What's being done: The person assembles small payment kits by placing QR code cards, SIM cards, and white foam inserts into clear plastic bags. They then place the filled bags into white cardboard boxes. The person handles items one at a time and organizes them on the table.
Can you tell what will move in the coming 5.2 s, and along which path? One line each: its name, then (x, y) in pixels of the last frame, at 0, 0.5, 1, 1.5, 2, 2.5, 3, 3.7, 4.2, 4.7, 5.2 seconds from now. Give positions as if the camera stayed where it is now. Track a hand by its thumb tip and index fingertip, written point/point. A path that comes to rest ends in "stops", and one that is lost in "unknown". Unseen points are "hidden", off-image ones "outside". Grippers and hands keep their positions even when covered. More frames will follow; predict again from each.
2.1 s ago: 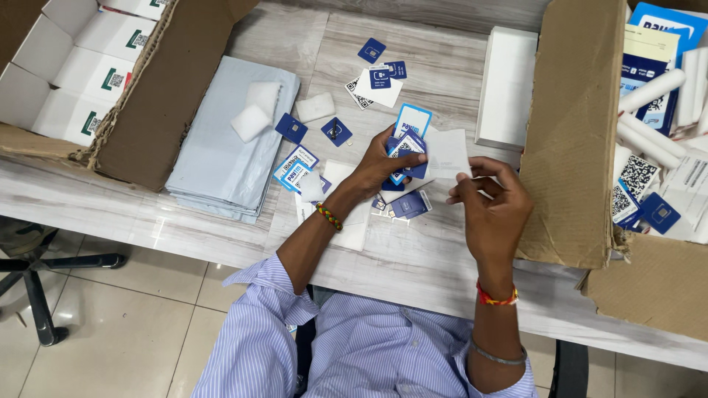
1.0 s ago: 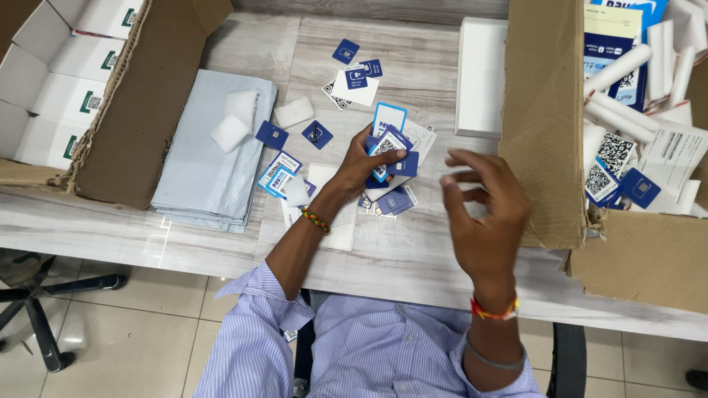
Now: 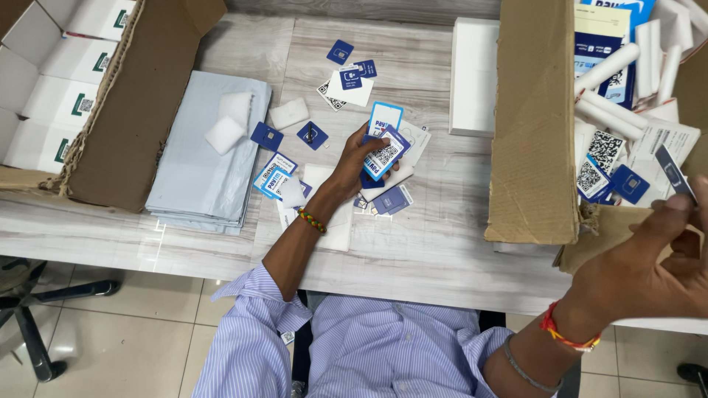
blue QR code card: (385, 153) (393, 158) (389, 162) (403, 162) (655, 174) hidden hidden hidden hidden hidden hidden
light blue bordered Paytm card: (385, 119) (384, 123) (384, 128) (391, 131) (387, 128) (394, 136) (403, 156) (608, 195) hidden hidden hidden
bunch of blue SIM cards: hidden (373, 179) (371, 180) (375, 180) (377, 167) (378, 171) (375, 173) (377, 174) (384, 164) (387, 170) (380, 176)
left hand: (388, 140)/(390, 133) (399, 150)/(394, 135) (400, 160)/(394, 136) (403, 163)/(399, 141) (380, 133)/(390, 136) (393, 144)/(396, 146) (401, 164)/(401, 167) (386, 153)/(399, 153) (399, 156)/(404, 152) (404, 170)/(394, 168) (403, 170)/(386, 170)
right hand: (679, 202)/(682, 183) (613, 204)/(607, 193) (400, 181)/(405, 156) (421, 175)/(425, 153) (655, 235)/(636, 244) (620, 209)/(619, 194) (416, 179)/(427, 151) (620, 205)/(612, 221) (628, 201)/(636, 181) (470, 190)/(475, 173) (406, 178)/(407, 164)

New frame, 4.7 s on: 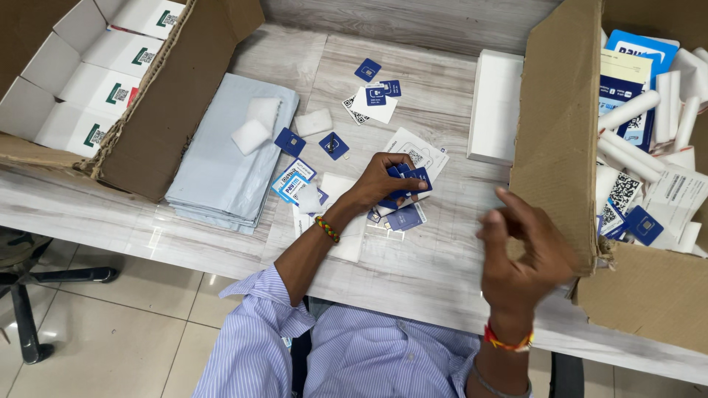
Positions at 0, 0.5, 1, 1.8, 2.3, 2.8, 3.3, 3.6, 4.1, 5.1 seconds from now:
bunch of blue SIM cards: (407, 184) (400, 189) (394, 183) (399, 180) (398, 188) (395, 187) (394, 191) (397, 180) (413, 174) (387, 200)
blue SIM card: hidden (422, 184) (702, 229) hidden hidden hidden hidden hidden hidden hidden
blue SIM card: hidden hidden hidden hidden (415, 194) (437, 187) (495, 192) (685, 215) hidden hidden
blue SIM card: hidden hidden hidden hidden hidden hidden hidden hidden (415, 171) (535, 197)
left hand: (424, 186)/(414, 183) (423, 185)/(406, 184) (395, 162)/(406, 165) (420, 180)/(410, 171) (421, 185)/(401, 180) (422, 192)/(416, 183) (405, 172)/(419, 169) (407, 172)/(417, 159) (421, 181)/(427, 153) (422, 175)/(429, 163)
right hand: (494, 209)/(501, 193) (428, 193)/(430, 179) (694, 251)/(687, 260) (423, 203)/(430, 177) (421, 198)/(426, 180) (452, 194)/(460, 180) (518, 207)/(526, 203) (679, 250)/(676, 243) (552, 243)/(544, 236) (558, 221)/(562, 221)

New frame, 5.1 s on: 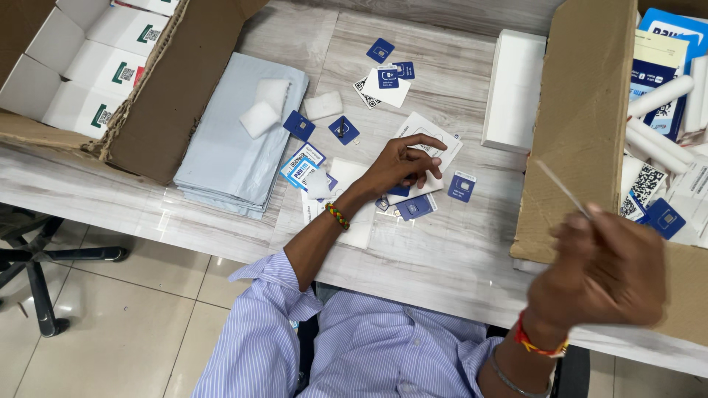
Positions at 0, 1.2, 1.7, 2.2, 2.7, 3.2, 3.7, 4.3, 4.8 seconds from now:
blue SIM card: hidden (395, 180) (418, 178) (667, 194) (641, 215) stops
small stack of blue SIM cards: (416, 207) (416, 207) (416, 207) (416, 207) (416, 207) (420, 205) (417, 199) (420, 207) (430, 210)
folded white foam sheet: (418, 187) (418, 187) (418, 187) (418, 187) (412, 187) (411, 149) (414, 153) (418, 150) (417, 156)
left hand: (437, 164)/(445, 151) (419, 141)/(425, 133) (409, 133)/(421, 130) (413, 135)/(427, 137) (426, 176)/(422, 156) (420, 165)/(426, 137) (414, 169)/(422, 138) (424, 170)/(420, 135) (424, 178)/(413, 138)
right hand: (589, 217)/(592, 216) (401, 189)/(406, 179) (428, 187)/(438, 169) (677, 233)/(698, 212) (418, 209)/(439, 165) (428, 211)/(452, 177) (412, 216)/(421, 185) (414, 224)/(421, 193) (422, 219)/(433, 198)

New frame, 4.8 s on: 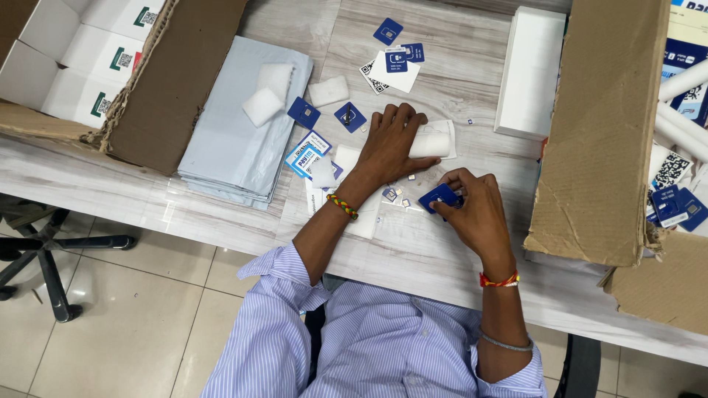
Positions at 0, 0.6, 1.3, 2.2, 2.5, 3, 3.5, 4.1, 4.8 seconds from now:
small stack of blue SIM cards: (440, 199) (461, 194) (458, 161) (446, 159) (443, 161) (443, 175) (437, 168) (439, 170) (547, 186)
folded white foam sheet: (428, 144) (437, 137) (434, 124) (426, 125) (427, 124) (433, 130) stops
white printed leaflet: (442, 133) (446, 122) (452, 116) (441, 109) (443, 106) (452, 115) (447, 108) stops
left hand: (434, 165)/(423, 123) (423, 148)/(424, 121) (444, 139)/(443, 134) (447, 153)/(445, 131) (446, 155)/(443, 131) (449, 172)/(448, 142) (449, 157)/(448, 135) stops
right hand: (432, 209)/(443, 186) (459, 193)/(468, 177) (483, 159)/(502, 148) outside/(691, 236) (671, 238)/(665, 218) (457, 178)/(469, 154) outside/(691, 244) (587, 233)/(579, 224) (567, 205)/(582, 205)

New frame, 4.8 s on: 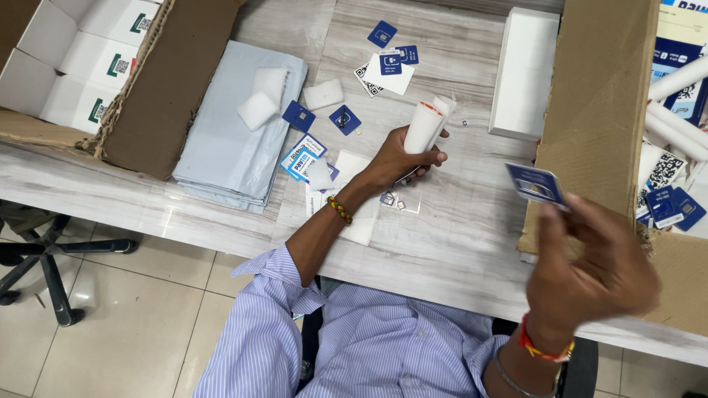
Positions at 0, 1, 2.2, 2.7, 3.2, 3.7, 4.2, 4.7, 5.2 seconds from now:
folded white foam sheet: (423, 129) (420, 125) (415, 127) (405, 125) (424, 152) (416, 147) (422, 141) (446, 182) (464, 192)
white printed leaflet: (444, 111) (442, 104) (439, 120) (433, 122) (451, 156) (481, 180) outside hidden hidden
left hand: (445, 159)/(444, 138) (445, 153)/(443, 135) (439, 146)/(444, 134) (430, 142)/(432, 141) (440, 180)/(436, 178) (443, 173)/(444, 167) (421, 138)/(436, 140) (437, 173)/(441, 160) (438, 185)/(446, 167)
right hand: (558, 204)/(572, 205) (479, 205)/(487, 191) (608, 221)/(623, 225) (669, 235)/(668, 232) (442, 182)/(470, 146) (488, 192)/(499, 178) outside (484, 235)/(505, 208) (482, 225)/(479, 207)

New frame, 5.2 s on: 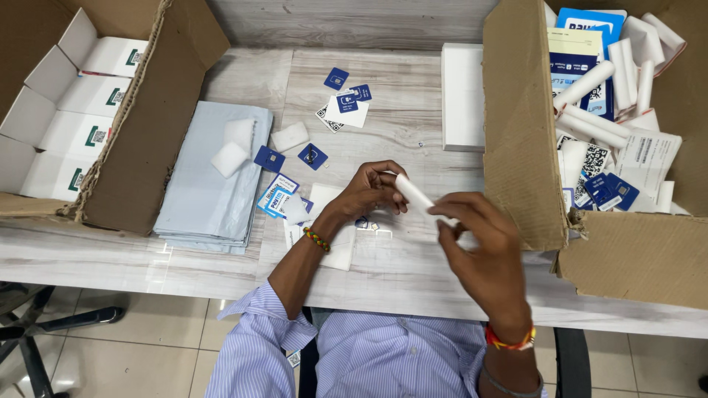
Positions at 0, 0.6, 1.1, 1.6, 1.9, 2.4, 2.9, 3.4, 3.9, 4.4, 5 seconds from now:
folded white foam sheet: (420, 200) (622, 157) (614, 160) (606, 163) stops
small white foam square: (294, 210) (294, 210) (294, 210) (321, 212) (323, 204) (340, 183) (386, 174) (396, 182) (609, 155) hidden hidden
stack of QR cards and white foam sheet: (330, 227) (330, 227) (330, 227) (317, 211) (322, 206) (330, 202) (363, 193) (377, 204) (385, 210) (389, 220) (403, 232)
left hand: (400, 198)/(406, 181) (374, 157)/(409, 160) (306, 239)/(282, 187) (320, 237)/(304, 195) (325, 232)/(309, 195) (338, 226)/(323, 186) (345, 184)/(355, 172) (374, 201)/(372, 188) (385, 208)/(380, 196) (385, 225)/(389, 209) (371, 232)/(407, 213)
right hand: (437, 226)/(430, 209) (610, 214)/(620, 199) (351, 252)/(367, 184) (332, 243)/(342, 176) (334, 221)/(347, 165) (334, 198)/(328, 171) (372, 192)/(374, 163) (386, 204)/(397, 176) (604, 188)/(641, 168) (438, 221)/(417, 177) (429, 227)/(392, 201)

